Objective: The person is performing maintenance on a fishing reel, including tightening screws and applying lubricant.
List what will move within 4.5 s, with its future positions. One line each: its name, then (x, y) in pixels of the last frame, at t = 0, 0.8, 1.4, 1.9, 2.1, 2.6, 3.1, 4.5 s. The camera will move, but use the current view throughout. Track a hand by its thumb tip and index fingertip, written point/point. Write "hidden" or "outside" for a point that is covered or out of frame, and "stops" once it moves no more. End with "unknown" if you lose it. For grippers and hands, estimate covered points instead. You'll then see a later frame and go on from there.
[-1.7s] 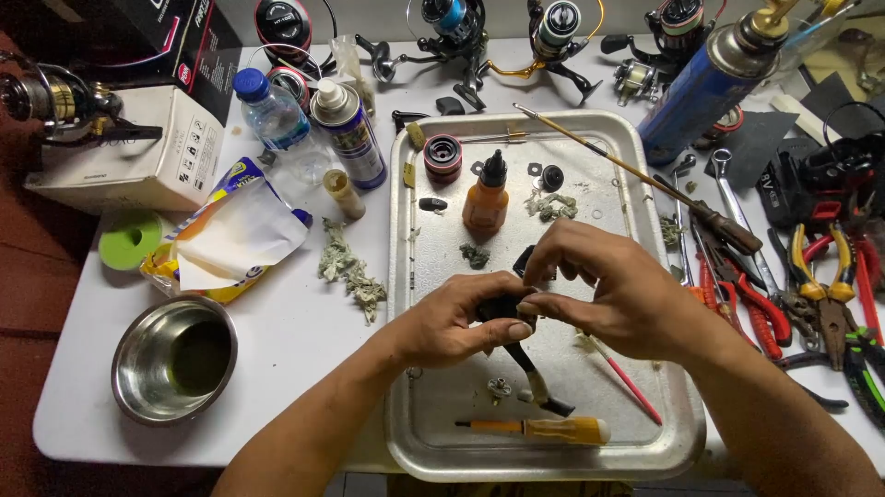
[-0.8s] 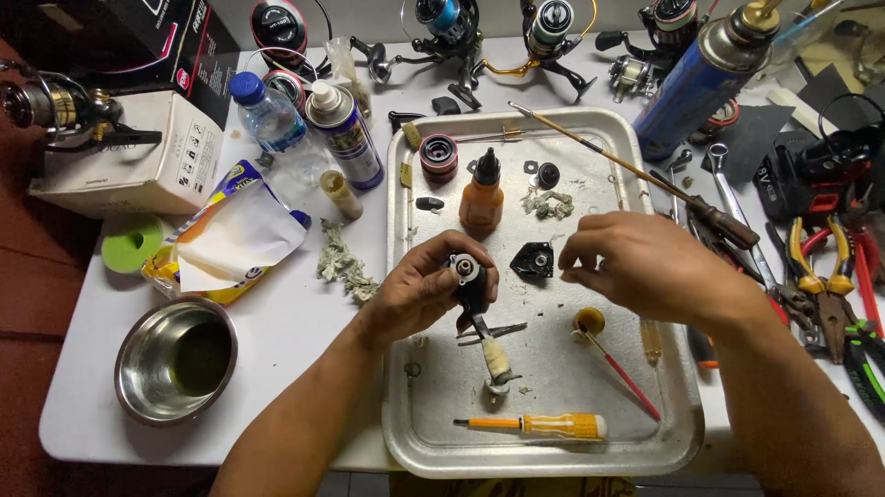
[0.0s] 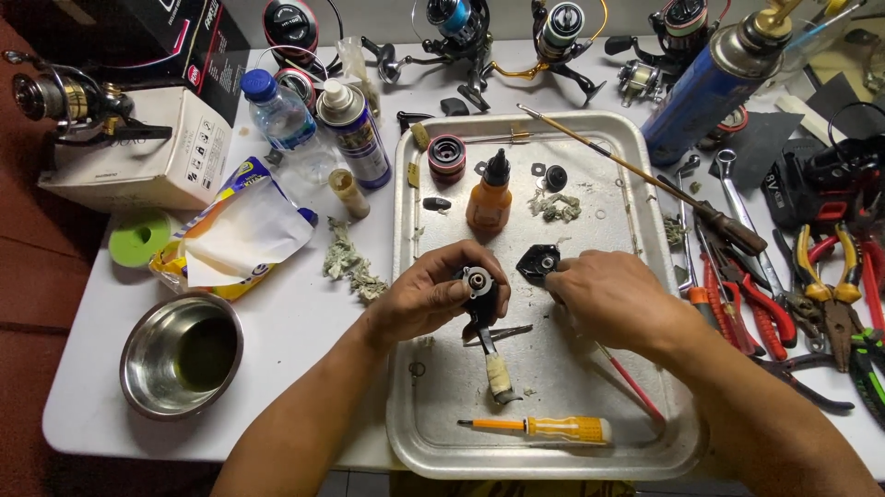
black fishing reel body: (481, 300) (497, 315) (498, 310) (496, 305) (493, 302) (493, 302) (493, 300) (482, 304)
left hand: (469, 283)/(503, 272) (487, 300)/(518, 290) (488, 295)/(519, 282) (483, 294)/(511, 282) (480, 291)/(509, 279) (481, 290)/(506, 278) (480, 288)/(508, 274) (469, 287)/(509, 268)
right hand: (583, 306)/(573, 306) (519, 295)/(514, 291) (522, 283)/(511, 285) (515, 288)/(519, 283) (523, 289)/(509, 280) (526, 292)/(509, 280) (526, 293)/(507, 278) (559, 460)/(563, 426)

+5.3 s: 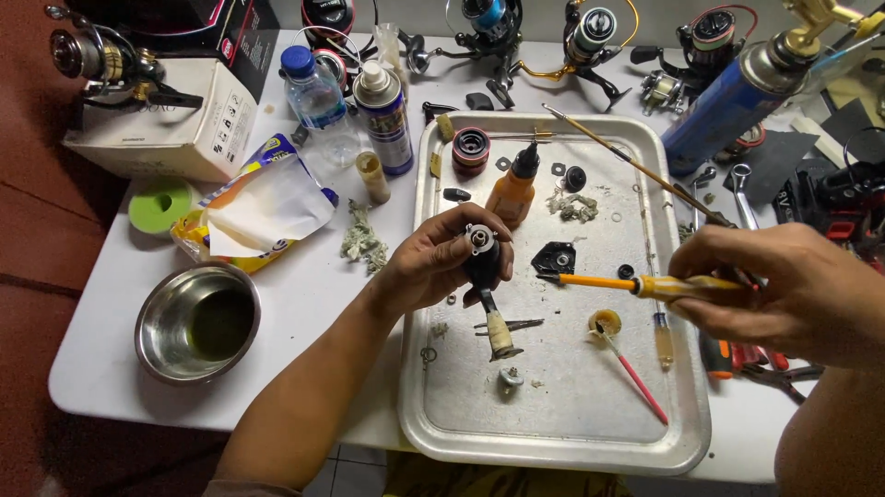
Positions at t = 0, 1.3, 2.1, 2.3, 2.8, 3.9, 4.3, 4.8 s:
black fishing reel body: (481, 262) (507, 292) (504, 276) (501, 273) (503, 275) (503, 284) (503, 284) (507, 278)
yellow-handled screwdriver: (664, 287) (658, 260) (651, 243) (647, 242) (685, 238) (653, 260) (649, 268) (649, 253)
left hand: (467, 244)/(500, 237) (517, 291)/(543, 281) (517, 279)/(538, 269) (511, 270)/(531, 262) (511, 273)/(535, 266) (510, 285)/(534, 278) (514, 291)/(538, 280) (520, 289)/(540, 275)
right hand: (679, 317)/(678, 290) (658, 277)/(654, 254) (661, 267)/(687, 199) (664, 249)/(704, 237) (694, 257)/(700, 215) (660, 278)/(656, 245) (659, 289)/(651, 258) (678, 262)/(749, 265)

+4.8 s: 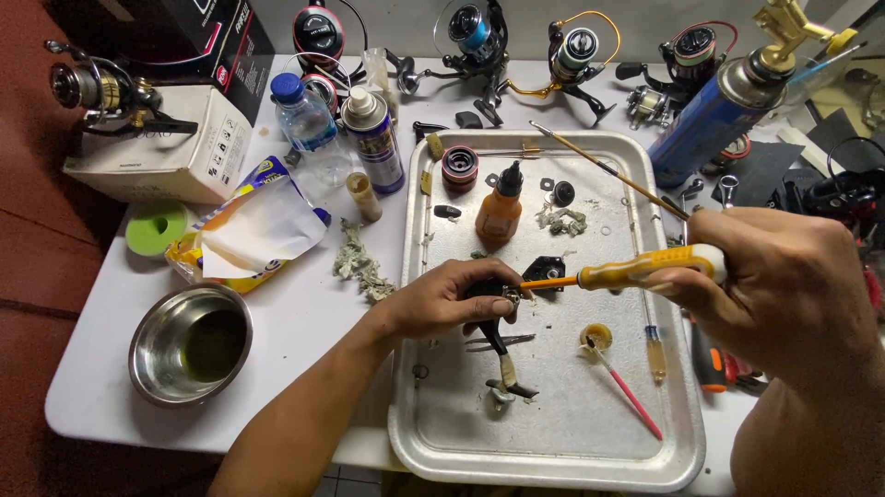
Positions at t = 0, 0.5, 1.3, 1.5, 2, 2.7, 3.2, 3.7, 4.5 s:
black fishing reel body: (494, 298) (490, 296) (489, 289) (486, 287) (487, 287) (486, 288) (480, 285) (479, 284) (496, 290)
yellow-handled screwdriver: (629, 273) (623, 256) (616, 253) (609, 253) (609, 252) (597, 248) (790, 279) (575, 330) (586, 288)
left hand: (507, 309)/(527, 294) (502, 302)/(523, 288) (501, 294)/(518, 282) (499, 290)/(516, 278) (498, 292)/(515, 279) (497, 290)/(514, 275) (490, 280)/(510, 267) (478, 269)/(505, 257) (519, 315)/(525, 273)
right hand: (655, 283)/(728, 284) (670, 257)/(674, 219) (655, 251)/(675, 226) (640, 248)/(669, 237) (623, 244)/(710, 263) (621, 256)/(668, 255) (865, 248)/(804, 209) (583, 340)/(565, 330) (536, 308)/(542, 304)

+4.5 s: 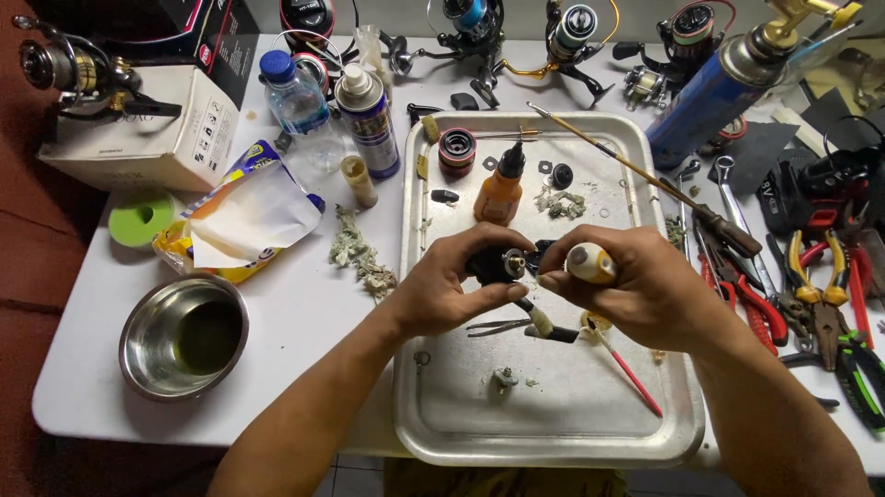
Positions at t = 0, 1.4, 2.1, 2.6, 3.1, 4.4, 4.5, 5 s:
yellow-handled screwdriver: (592, 265) (590, 249) (576, 247) (588, 257) (568, 283) (573, 259) (573, 256) (570, 246)
left hand: (523, 294)/(529, 251) (520, 286)/(522, 233) (523, 278)/(515, 231) (512, 265)/(510, 233) (525, 272)/(526, 241) (523, 274)/(525, 246) (524, 276)/(526, 245) (526, 292)/(529, 253)
right hand: (541, 286)/(547, 282) (543, 277)/(546, 280) (531, 272)/(533, 276) stops

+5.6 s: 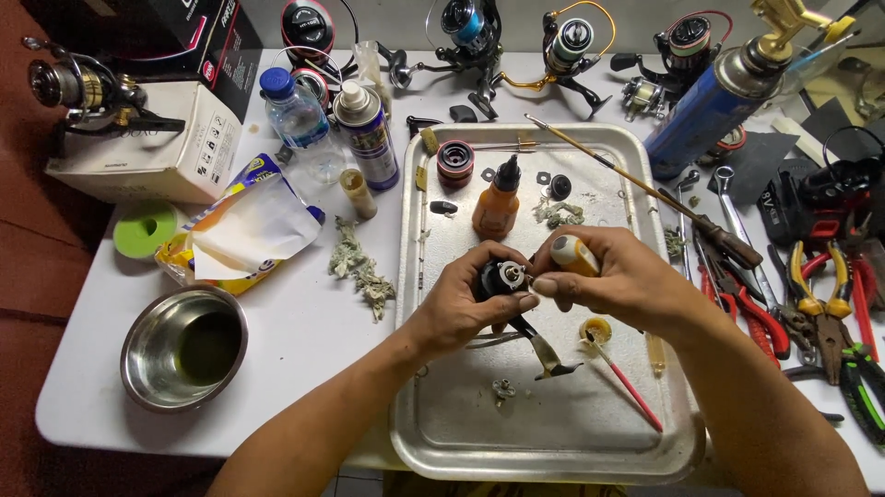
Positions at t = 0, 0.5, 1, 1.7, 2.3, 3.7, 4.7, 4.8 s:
black fishing reel body: (503, 283) (508, 286) (511, 291) (511, 290) (511, 295) (490, 274) stops
yellow-handled screwdriver: (574, 255) (683, 247) (663, 254) (660, 255) (654, 275) (642, 266) (629, 266) (627, 269)
left hand: (527, 301)/(526, 268) (530, 304)/(531, 275) (532, 310)/(535, 281) (533, 313)/(535, 284) (534, 315)/(538, 285) (519, 291)/(514, 257) (508, 288)/(510, 255) (508, 289)/(510, 255)
right hand: (533, 283)/(531, 275) (711, 244)/(700, 201) (689, 248)/(695, 217) (686, 245)/(691, 217) (681, 275)/(685, 244) (689, 267)/(676, 245) (663, 286)/(642, 253) (663, 293)/(629, 266)

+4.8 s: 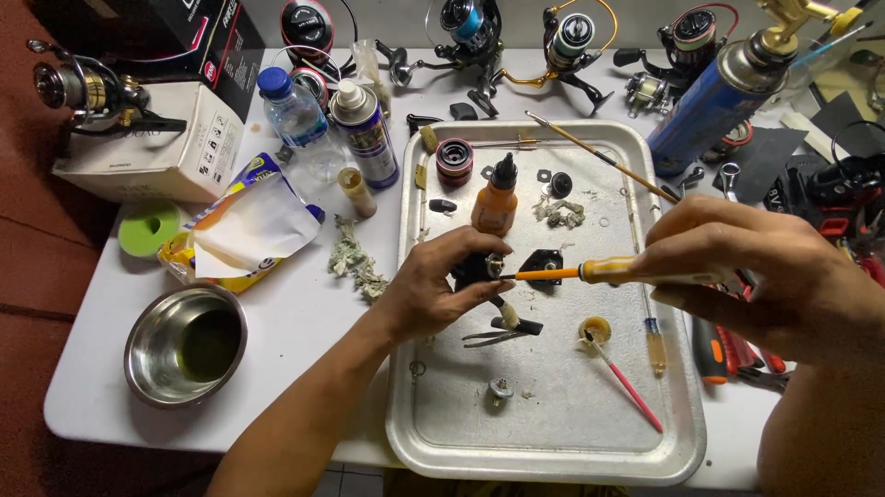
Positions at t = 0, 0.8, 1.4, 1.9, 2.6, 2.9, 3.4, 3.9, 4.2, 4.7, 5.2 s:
black fishing reel body: (480, 273) (468, 259) (464, 249) (461, 243) (466, 250) (461, 246) (465, 249) (466, 248) (464, 245) (467, 252) (468, 253)
yellow-handled screwdriver: (622, 269) (618, 257) (600, 248) (603, 226) (607, 242) (600, 224) (598, 237) (597, 234) stops
left hand: (504, 289)/(507, 255) (494, 272)/(492, 236) (489, 258)/(484, 223) (482, 256)/(477, 220) (492, 264)/(489, 226) (487, 259)/(482, 219) (489, 261)/(486, 225) (492, 260)/(489, 225) (492, 257)/(493, 218) (493, 262)/(493, 229) (495, 262)/(495, 229)
right hand: (660, 294)/(624, 267) (655, 282)/(655, 240) (670, 231)/(704, 275) (663, 218)/(645, 194) (647, 228)/(693, 251) (648, 214)/(654, 198) (655, 215)/(687, 252) (653, 220)/(668, 234) (639, 231)/(664, 237) (667, 230)/(655, 218) (659, 241)/(654, 195)

